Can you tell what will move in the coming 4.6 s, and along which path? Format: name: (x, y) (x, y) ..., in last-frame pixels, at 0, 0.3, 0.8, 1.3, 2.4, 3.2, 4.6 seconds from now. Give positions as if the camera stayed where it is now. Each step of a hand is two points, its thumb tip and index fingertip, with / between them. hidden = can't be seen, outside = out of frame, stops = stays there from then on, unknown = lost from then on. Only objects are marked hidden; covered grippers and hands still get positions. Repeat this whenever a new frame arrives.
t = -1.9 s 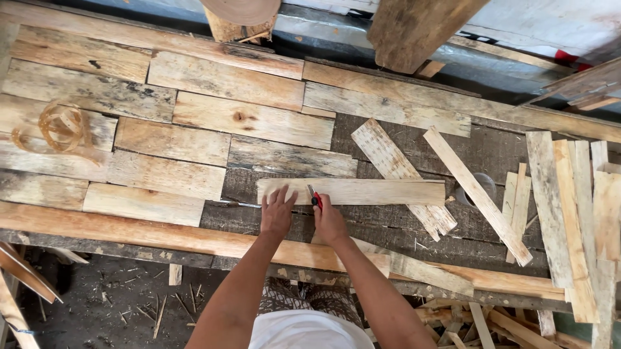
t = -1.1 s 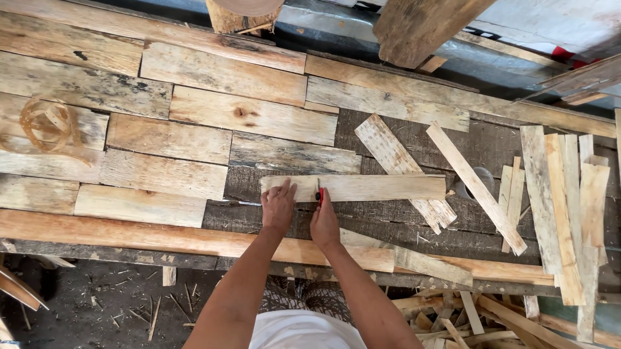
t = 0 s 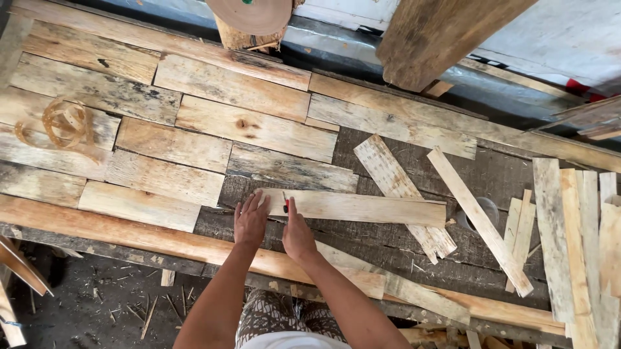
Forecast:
red utility knife: (286, 206) (279, 204) (275, 203) (274, 203) (275, 209) (280, 216) (275, 231)
right hand: (286, 225)/(296, 196) (276, 229)/(286, 196) (272, 220)/(285, 194) (269, 217)/(284, 194) (269, 225)/(284, 201) (273, 238)/(289, 210) (271, 251)/(285, 223)

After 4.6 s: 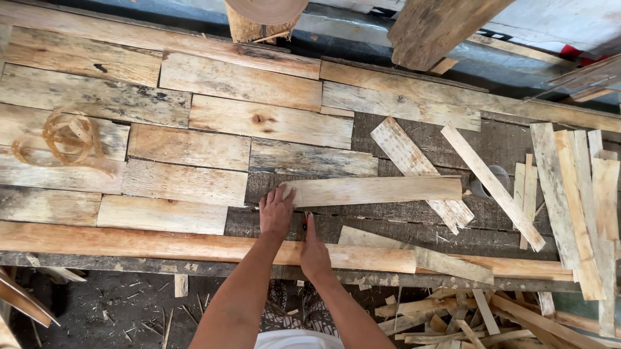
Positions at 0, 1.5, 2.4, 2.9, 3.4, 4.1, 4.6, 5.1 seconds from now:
red utility knife: (306, 224) (305, 214) (302, 195) (303, 195) (303, 202) (305, 197) (302, 195) (303, 207)
right hand: (305, 244)/(314, 215) (305, 233)/(313, 203) (302, 210)/(310, 185) (302, 212)/(310, 187) (301, 219)/(312, 195) (304, 217)/(313, 190) (303, 210)/(311, 186) (304, 226)/(310, 200)

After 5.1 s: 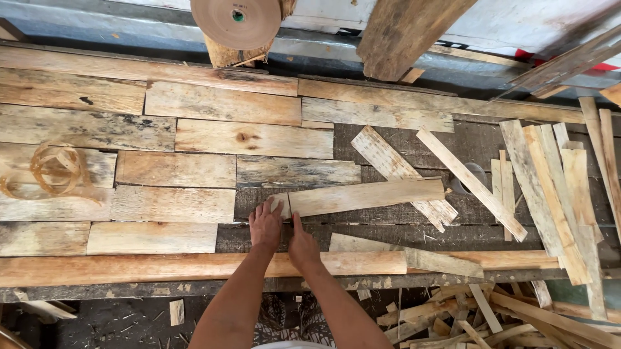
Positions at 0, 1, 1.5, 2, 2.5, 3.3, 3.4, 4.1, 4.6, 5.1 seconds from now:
red utility knife: (292, 219) (327, 229) (327, 234) (330, 239) (334, 243) (329, 244) (328, 242) (326, 220) (334, 205) (342, 201)
small veneer offcut: (281, 205) (283, 214) (284, 216) (280, 221) (283, 226) (284, 229) (284, 230) hidden hidden hidden
left hand: (280, 218)/(281, 201) (277, 220)/(277, 213) (278, 219)/(277, 211) (275, 227)/(278, 223) (276, 234)/(280, 223) (278, 236)/(279, 225) (276, 233)/(279, 227) (276, 230)/(276, 230) (295, 224)/(292, 211) (298, 221)/(295, 207)
right hand: (295, 238)/(299, 212) (321, 240)/(326, 229) (321, 245)/(325, 233) (324, 249)/(330, 237) (326, 252)/(332, 240) (322, 253)/(330, 239) (321, 251)/(329, 237) (322, 232)/(328, 220) (336, 210)/(344, 209) (349, 214)/(346, 201)

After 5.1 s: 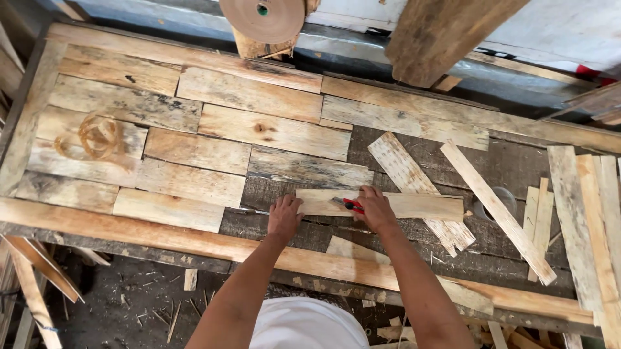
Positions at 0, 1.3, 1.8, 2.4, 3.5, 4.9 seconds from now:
red utility knife: (350, 205) (295, 207) (295, 208) (301, 210) (275, 231) (397, 255)
wide pale veneer plank: (379, 205) (324, 211) (326, 211) (332, 214) (304, 230) (319, 231)
left hand: (302, 216)/(302, 202) (244, 221)/(239, 206) (241, 211)/(237, 187) (230, 202)/(230, 186) (224, 221)/(221, 210) (336, 269)/(339, 233)
right hand: (354, 219)/(355, 205) (296, 219)/(302, 206) (298, 220)/(303, 206) (305, 222)/(307, 206) (281, 243)/(286, 226) (405, 267)/(408, 256)

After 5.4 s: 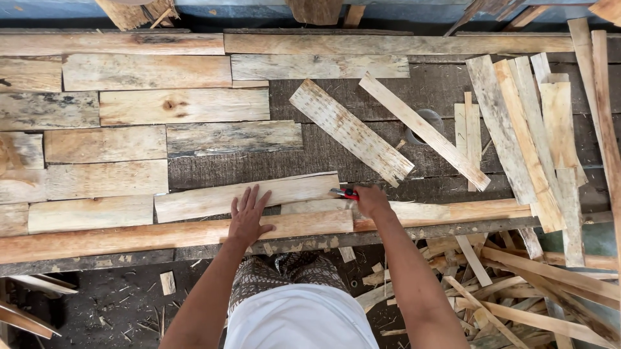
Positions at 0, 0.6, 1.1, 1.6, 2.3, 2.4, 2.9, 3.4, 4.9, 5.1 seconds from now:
red utility knife: (346, 193) (400, 177) (310, 175) (259, 197) (253, 198) stops
wide pale veneer plank: (246, 196) (246, 197) (237, 198) (241, 195) (235, 200) stops
greyish tapered veneer strip: (365, 208) (410, 192) (401, 155) stops
left hand: (275, 230)/(268, 191) (276, 231)/(268, 193) (265, 222)/(251, 195) (220, 221)/(216, 203) (210, 212)/(205, 195) stops
right hand: (357, 201)/(351, 193) (407, 187)/(406, 177) (316, 180)/(313, 170) (265, 207)/(261, 172) (259, 214)/(260, 183) (259, 214)/(260, 182) (253, 220)/(255, 190) (253, 220)/(254, 190) stops

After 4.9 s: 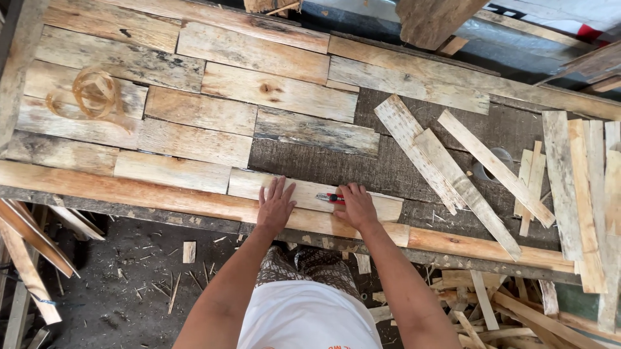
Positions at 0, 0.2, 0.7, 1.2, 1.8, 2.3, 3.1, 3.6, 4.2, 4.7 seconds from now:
red utility knife: (332, 198) (331, 198) (330, 197) (339, 217) (332, 224) (332, 223) (330, 197) (327, 196) (323, 192) (319, 191)
left hand: (295, 202)/(293, 183) (295, 203)/(293, 184) (298, 205)/(294, 183) (300, 206)/(294, 185) (299, 205)/(294, 185) (300, 205)/(294, 185) (295, 203)/(291, 185) (294, 204)/(291, 185) (291, 204)/(291, 186) (278, 206)/(290, 184)
right hand: (334, 216)/(342, 187) (336, 216)/(342, 188) (334, 216)/(341, 185) (346, 224)/(345, 215) (344, 230)/(344, 215) (342, 234)/(342, 221) (329, 212)/(339, 182) (326, 214)/(335, 183) (326, 213)/(332, 181) (320, 214)/(327, 178)

